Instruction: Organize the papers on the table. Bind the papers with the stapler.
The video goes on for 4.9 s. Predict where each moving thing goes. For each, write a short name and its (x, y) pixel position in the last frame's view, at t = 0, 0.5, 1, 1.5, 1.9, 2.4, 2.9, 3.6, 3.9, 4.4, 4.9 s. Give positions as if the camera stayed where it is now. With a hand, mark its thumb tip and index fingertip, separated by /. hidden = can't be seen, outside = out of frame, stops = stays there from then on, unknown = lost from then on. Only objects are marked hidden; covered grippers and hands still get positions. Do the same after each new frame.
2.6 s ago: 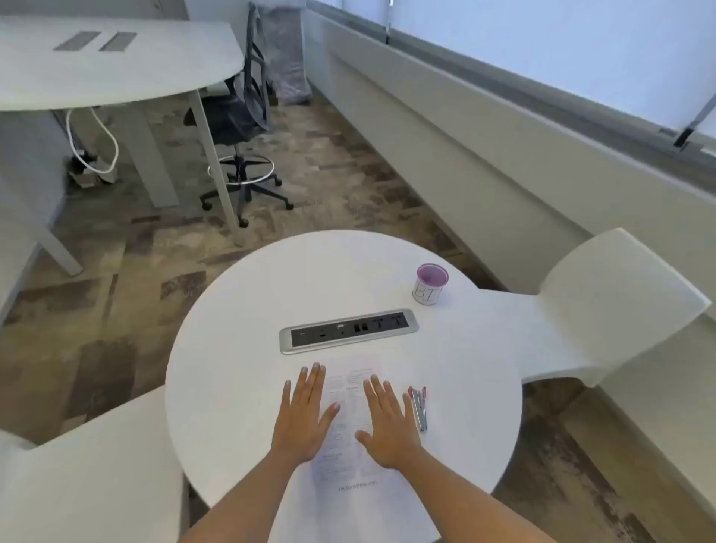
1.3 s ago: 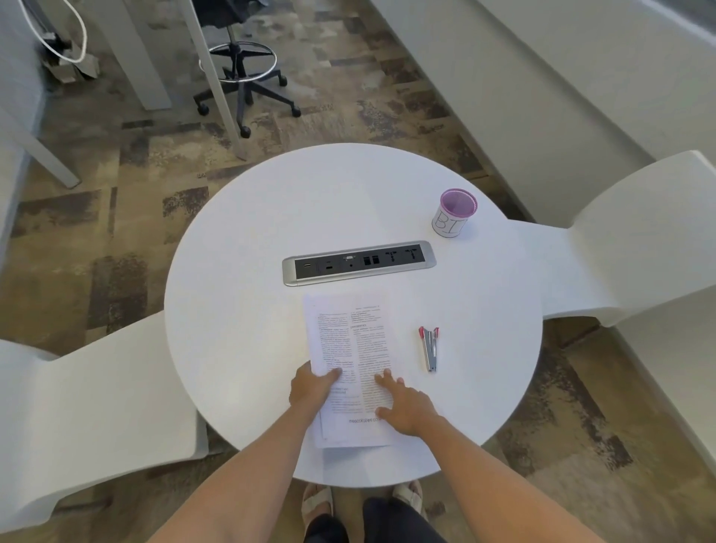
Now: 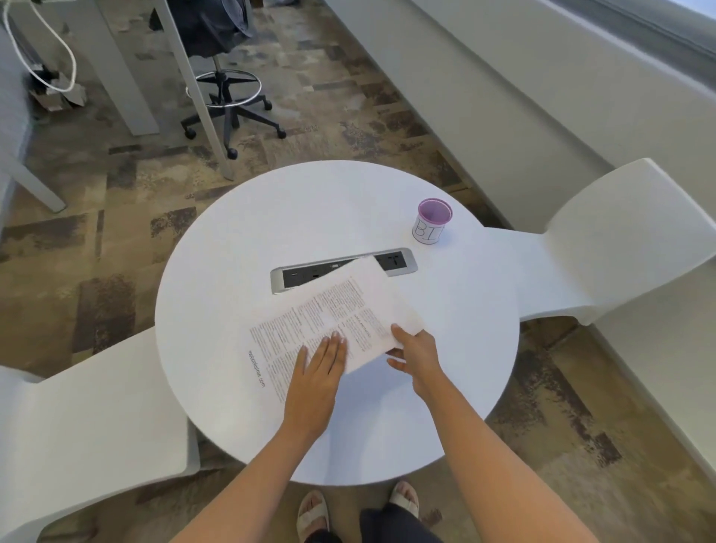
printed paper sheets: (330, 330) (325, 377) stops
small silver and red stapler: (414, 349) (414, 349) (414, 349) (426, 368) (421, 396) (416, 404) (409, 400) (412, 399) (410, 401) (401, 406) (413, 401)
left hand: (318, 395)/(335, 350) (360, 413)/(351, 376) (382, 377)/(375, 349) (385, 394)/(387, 364) (395, 405)/(389, 365) (396, 405)/(390, 361) stops
right hand: (393, 327)/(394, 323) (390, 379)/(389, 388) (435, 376)/(422, 351) (442, 376)/(431, 361) (413, 396)/(418, 391) (418, 406)/(413, 398) (425, 406)/(405, 392) (417, 400)/(406, 391) (418, 402)/(405, 395) (414, 405)/(399, 398) (422, 401)/(410, 395)

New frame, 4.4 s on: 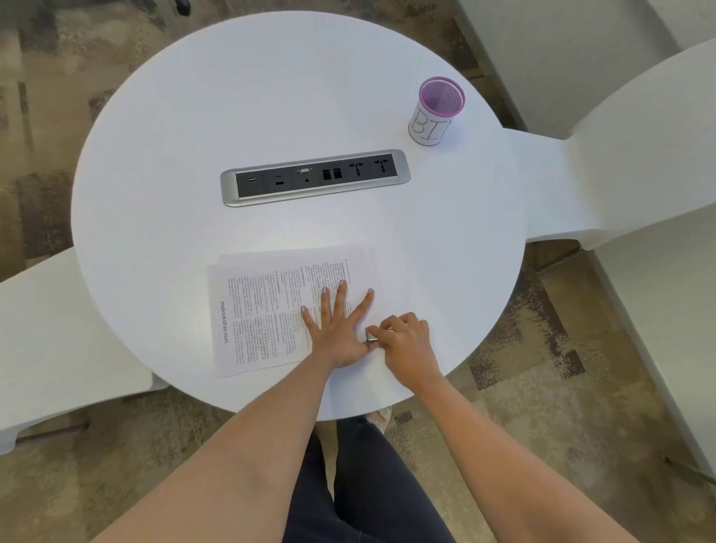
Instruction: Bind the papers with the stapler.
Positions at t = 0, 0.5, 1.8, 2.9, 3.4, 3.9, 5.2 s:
printed paper sheets: (293, 309) (293, 309) (293, 309) (293, 309) (293, 309) (293, 309) (349, 281)
small silver and red stapler: (377, 340) (390, 336) (390, 336) (389, 333) (386, 333) (392, 333) (391, 365)
left hand: (378, 340)/(368, 290) (374, 343)/(368, 290) (375, 342)/(368, 290) (375, 343)/(368, 290) (376, 342)/(368, 288) (375, 344)/(369, 289) (375, 359)/(356, 306)
right hand: (391, 341)/(374, 334) (400, 338)/(387, 331) (395, 338)/(384, 327) (394, 334)/(382, 324) (394, 336)/(379, 327) (397, 333)/(384, 323) (392, 368)/(385, 355)

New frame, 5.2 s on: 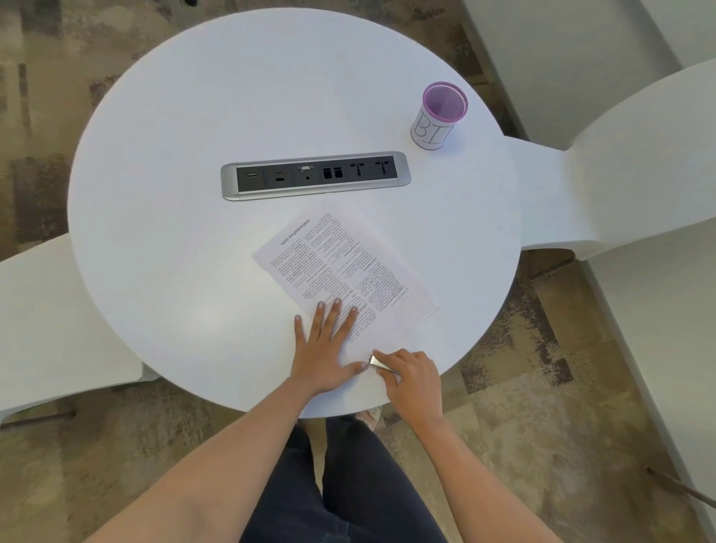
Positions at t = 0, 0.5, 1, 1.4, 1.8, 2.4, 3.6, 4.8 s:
right hand: (384, 368)/(377, 356) (380, 369)/(371, 354) (376, 363)/(371, 347) (383, 364)/(374, 353) (391, 366)/(371, 352) (373, 361)/(368, 346) (369, 358)/(368, 343) (383, 363)/(370, 350)

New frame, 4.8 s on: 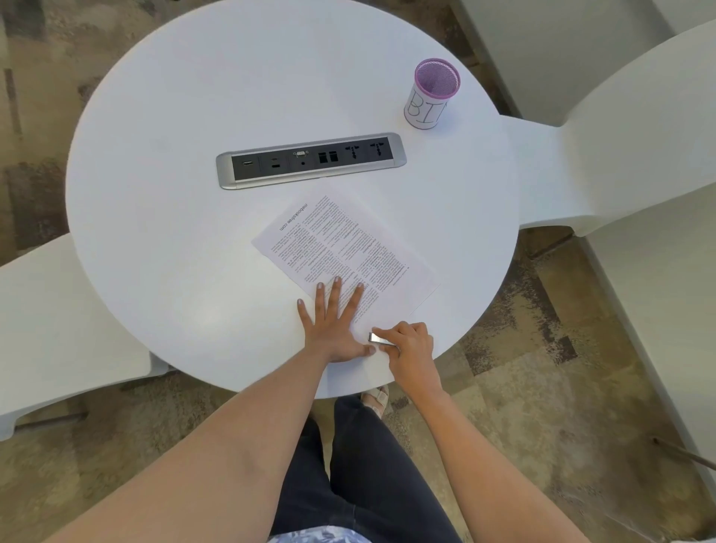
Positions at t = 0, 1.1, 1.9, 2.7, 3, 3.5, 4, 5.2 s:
printed paper sheets: (343, 263) (343, 263) (343, 263) (343, 263) (343, 263) (342, 264) (330, 267) (379, 214)
small silver and red stapler: (383, 340) (377, 339) (380, 339) (395, 328) (395, 333) (407, 322) (430, 319) (459, 135)
left hand: (376, 346)/(356, 283) (377, 345)/(356, 283) (377, 346)/(355, 282) (376, 348)/(354, 282) (376, 351)/(354, 284) (352, 331)/(370, 300) (345, 306)/(376, 282) (422, 126)/(392, 121)
right hand: (388, 341)/(375, 330) (393, 344)/(373, 331) (393, 341)/(374, 330) (399, 332)/(388, 312) (402, 338)/(389, 319) (410, 324)/(406, 315) (407, 303)/(419, 316) (412, 147)/(432, 162)

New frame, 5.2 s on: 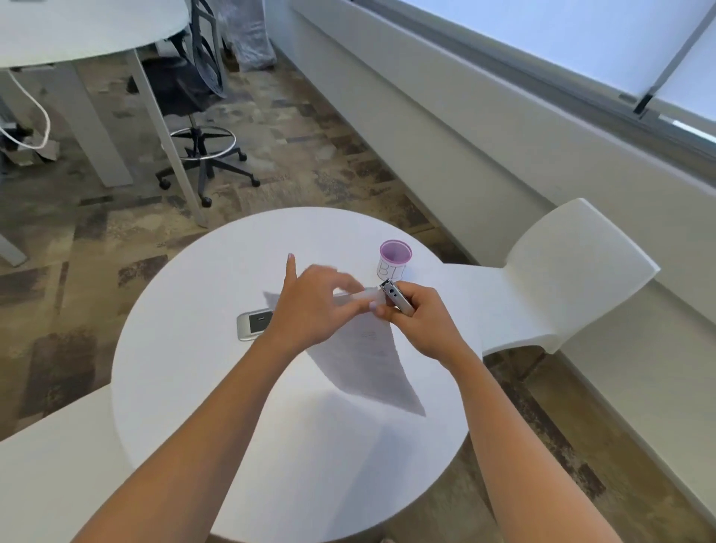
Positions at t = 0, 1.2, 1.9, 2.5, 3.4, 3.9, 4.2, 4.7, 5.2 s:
printed paper sheets: (358, 347) (358, 347) (370, 394) (362, 388) (321, 345) (345, 352) (355, 387) (346, 342) (347, 358)
small silver and red stapler: (397, 298) (376, 287) (371, 295) (368, 299) (391, 313) (383, 314) (359, 348) (393, 302) (372, 302)
left hand: (375, 296)/(360, 293) (340, 255)/(335, 296) (339, 261)/(344, 302) (343, 279)/(349, 308) (320, 269)/(287, 307) (285, 261)/(241, 264) (334, 289)/(356, 308) (319, 281)/(332, 289) (320, 274)/(337, 281)
right hand: (372, 307)/(385, 313) (386, 287)/(376, 263) (382, 296)/(374, 268) (369, 301)/(364, 276) (359, 309)/(376, 284) (372, 300)/(365, 300) (358, 314)/(357, 310) (375, 296)/(389, 260) (370, 305)/(356, 284)

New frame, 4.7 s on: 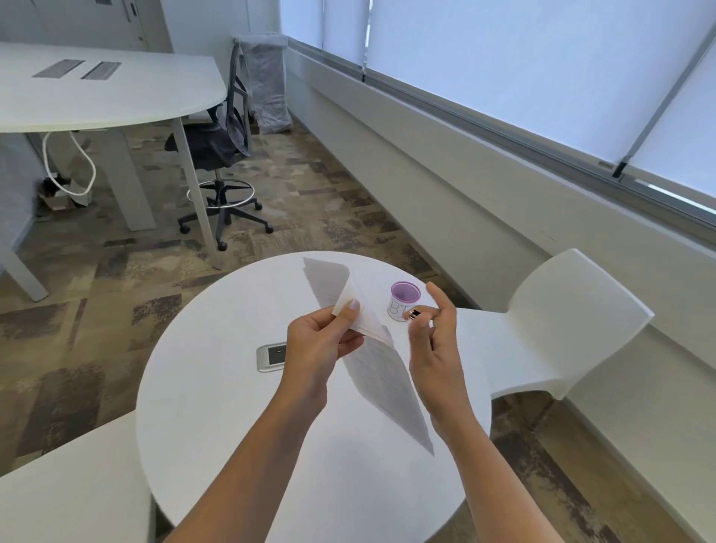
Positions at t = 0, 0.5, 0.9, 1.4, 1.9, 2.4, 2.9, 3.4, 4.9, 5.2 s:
printed paper sheets: (373, 358) (374, 372) (376, 358) (367, 359) (368, 346) (370, 356) (379, 367) (372, 367) (370, 379) (372, 380)
small silver and red stapler: (418, 317) (399, 320) (392, 316) (398, 321) (395, 318) (392, 319) (403, 329) stops
left hand: (356, 302)/(366, 309) (358, 295)/(371, 302) (366, 295)/(379, 302) (373, 298)/(386, 307) (368, 288)/(381, 293) (371, 296)/(382, 301) (372, 299)/(387, 307) (368, 301)/(375, 306) stops
right hand: (405, 311)/(414, 284) (397, 323)/(387, 304) (400, 324)/(394, 300) (397, 319)/(397, 297) (393, 322)/(395, 298) (398, 325)/(393, 302) (397, 326)/(398, 305) stops

